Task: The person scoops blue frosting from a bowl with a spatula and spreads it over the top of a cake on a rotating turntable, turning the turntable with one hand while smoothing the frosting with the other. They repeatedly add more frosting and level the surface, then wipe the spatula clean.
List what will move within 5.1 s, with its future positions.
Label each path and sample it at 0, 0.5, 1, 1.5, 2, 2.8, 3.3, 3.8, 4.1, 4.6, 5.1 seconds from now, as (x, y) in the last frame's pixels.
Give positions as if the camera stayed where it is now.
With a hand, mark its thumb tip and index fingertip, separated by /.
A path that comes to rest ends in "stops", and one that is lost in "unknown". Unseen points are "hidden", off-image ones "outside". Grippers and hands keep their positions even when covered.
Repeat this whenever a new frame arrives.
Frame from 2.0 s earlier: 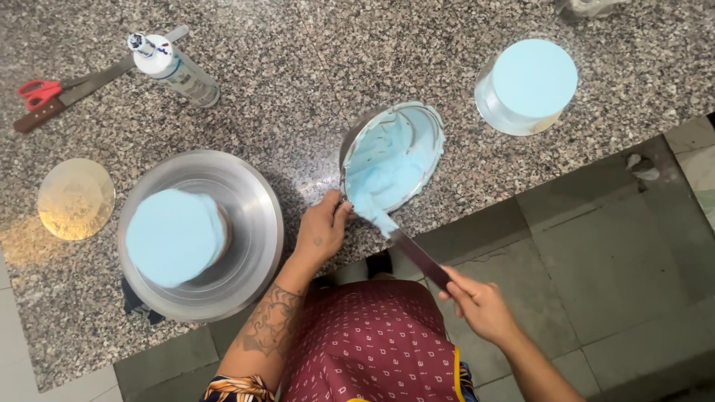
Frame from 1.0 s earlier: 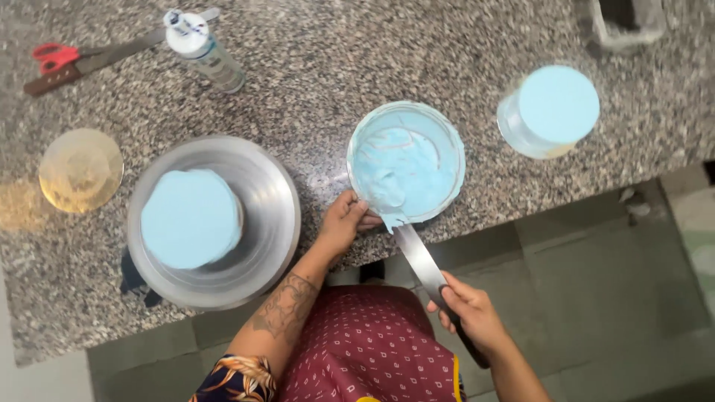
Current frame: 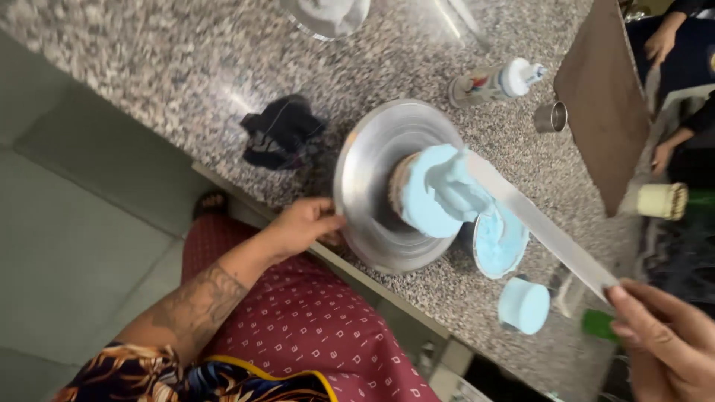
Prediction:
long metal frosting spatula: (547, 232) (470, 203) (468, 201) (481, 216) (484, 190) (572, 180) (588, 271) (442, 275) (442, 268) (406, 259) (431, 251)
steel bowl of blue frosting: (498, 242) (498, 242) (498, 242) (498, 242) (498, 242) (498, 242) (498, 242) (448, 166) (447, 173) (460, 228) (466, 213)
metal cake turntable: (400, 185) (384, 167) (379, 168) (371, 169) (370, 169) (389, 176) (281, 80) stops
roughly frosted blue cake: (431, 191) (404, 174) (394, 174) (384, 176) (380, 171) (406, 180) (305, 65) stops
left hand: (342, 219)/(348, 218) (362, 210)/(366, 212) (368, 216)/(367, 216) (367, 230)/(371, 221) (365, 213)/(366, 204) (335, 228)/(343, 222) (320, 273)/(321, 269) (387, 176)/(379, 165) (375, 170)/(370, 154) (374, 208)/(369, 190) (386, 203)/(383, 189)
right hand: (624, 322)/(615, 292) (548, 256)/(520, 222) (539, 225)/(515, 202) (573, 232)/(533, 205) (559, 224)/(521, 199) (629, 231)/(625, 213) (592, 316)/(601, 296) (440, 303)/(442, 289) (445, 305)/(449, 288) (416, 285)/(414, 266) (426, 300)/(438, 280)

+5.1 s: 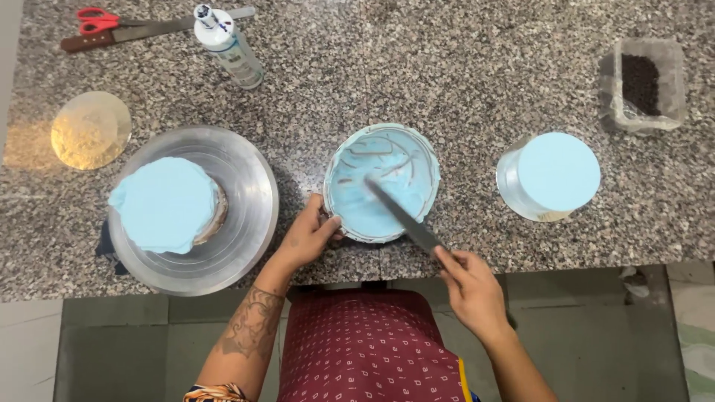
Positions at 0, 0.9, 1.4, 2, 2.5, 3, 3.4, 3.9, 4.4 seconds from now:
long metal frosting spatula: (413, 226) (434, 239) (438, 269) (453, 250) (411, 265) (445, 210) (406, 135) (326, 199) (356, 163)
steel bowl of blue frosting: (381, 183) (397, 189) (394, 179) (411, 184) (392, 165) (434, 189) stops
metal cake turntable: (193, 210) (193, 210) (193, 210) (193, 210) (193, 210) (260, 232) (238, 247) (209, 266) (208, 265)
roughly frosted blue cake: (168, 204) (168, 204) (168, 204) (168, 204) (168, 204) (234, 229) (193, 265) (172, 282) (176, 282)
left hand: (338, 218)/(334, 207) (344, 219)/(340, 211) (348, 218)/(340, 213) (353, 217)/(346, 208) (352, 201)/(350, 195) (358, 288)/(364, 270) (328, 245)/(338, 238) (323, 235)/(329, 227) (323, 234)/(330, 226)
right hand: (443, 273)/(437, 248) (448, 282)/(444, 255) (478, 306)/(465, 277) (473, 293)/(473, 266) (430, 293)/(425, 266) (491, 261)/(476, 235) (481, 146)/(450, 134) (338, 199)/(319, 193) (384, 159)/(360, 154)

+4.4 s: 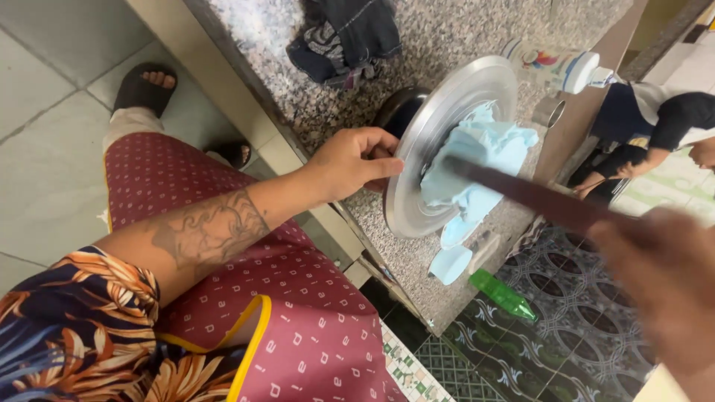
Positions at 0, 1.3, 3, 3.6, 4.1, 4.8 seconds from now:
long metal frosting spatula: (542, 201) (553, 216) hidden (587, 274) (481, 268) (401, 237)
steel bowl of blue frosting: (459, 230) (459, 230) (459, 230) (459, 230) (479, 165) (508, 208)
metal cake turntable: (450, 146) (448, 145) (502, 134) (479, 105) (460, 49) (460, 49)
roughly frosted blue cake: (480, 163) (473, 164) (533, 147) (579, 150) (575, 110) (575, 110)
left hand: (398, 167)/(400, 161) (392, 203)/(397, 180) (422, 157)/(419, 150) (359, 219)/(357, 215) (421, 163)/(413, 158) (432, 186)/(428, 174)
right hand: (629, 290)/(600, 242) (644, 266)/(628, 247) unknown

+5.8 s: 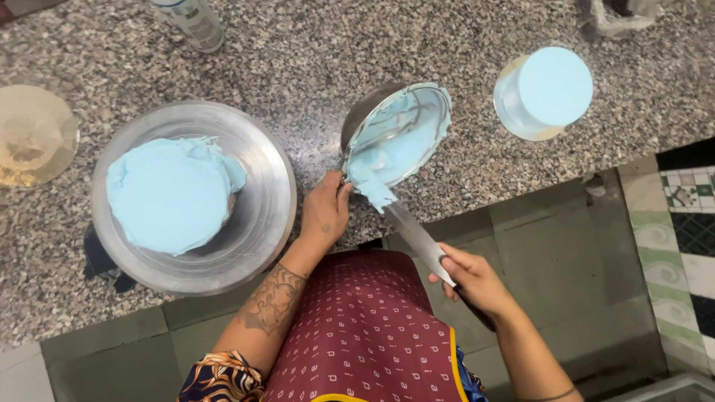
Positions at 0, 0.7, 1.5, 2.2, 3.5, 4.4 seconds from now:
long metal frosting spatula: (419, 238) (414, 210) (398, 200) (235, 170) (323, 61) (284, 86)
steel bowl of blue frosting: (395, 134) (391, 132) (413, 130) stops
metal cake turntable: (193, 198) (193, 198) (230, 188) (179, 236) (162, 248) (168, 240)
roughly frosted blue cake: (172, 195) (172, 195) (189, 193) (122, 274) (115, 280) (132, 268)
left hand: (347, 185)/(342, 179) (340, 180)/(334, 175) (345, 257)/(348, 235) (268, 225)/(271, 214) (271, 233)/(276, 214) (290, 231)/(290, 211)
right hand: (447, 261)/(436, 242) (443, 237)/(436, 217) (453, 251)/(434, 226) (249, 176)/(224, 169) (365, 28)/(353, 47) (280, 31)/(269, 51)

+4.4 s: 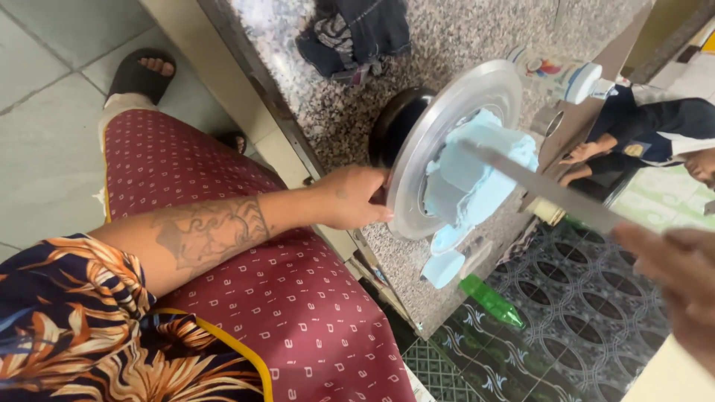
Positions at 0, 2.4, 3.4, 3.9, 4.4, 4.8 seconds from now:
long metal frosting spatula: (553, 191) (541, 216) hidden hidden (626, 260) (494, 270)
metal cake turntable: (454, 150) (471, 146) (492, 144) (511, 149) (538, 150) (539, 54)
roughly frosted blue cake: (480, 172) (500, 165) (520, 160) (538, 167) (681, 212) outside
left hand: (390, 214)/(396, 190) (400, 216)/(396, 196) (424, 169)/(422, 145) (422, 173)/(424, 154) (383, 120)/(389, 134) (411, 206)/(402, 193)
right hand: (655, 258)/(623, 225) (627, 264)/(646, 272) unknown

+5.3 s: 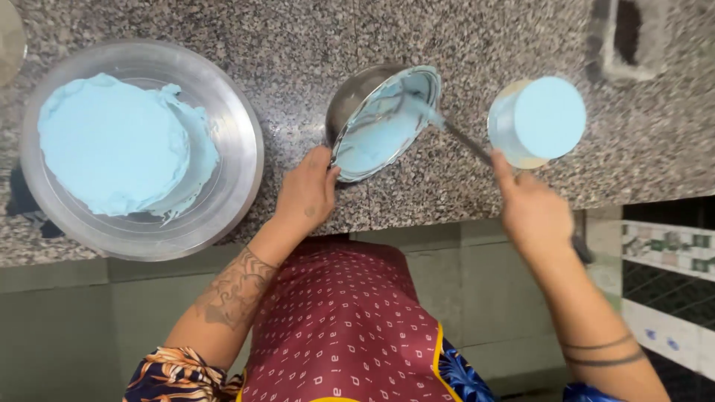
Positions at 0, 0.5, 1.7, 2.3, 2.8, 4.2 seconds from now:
long metal frosting spatula: (475, 148) (390, 173) (429, 195) (365, 20) (319, 115) (353, 55)
steel bowl of blue frosting: (383, 122) (381, 99) (342, 143) stops
metal cake turntable: (142, 150) (142, 150) (142, 150) (199, 168) (205, 171) (197, 164)
roughly frosted blue cake: (120, 145) (120, 145) (120, 145) (181, 169) (216, 158) (213, 149)
left hand: (336, 169)/(330, 161) (334, 152)/(325, 149) (354, 140)/(354, 138) (284, 192)/(292, 179) (281, 174)/(289, 167) (269, 168)/(274, 149)
right hand: (516, 195)/(497, 154) (404, 228)/(404, 201) (455, 218)/(435, 206) (501, 22)/(448, 6) (354, 104)/(322, 95) outside/(362, 8)

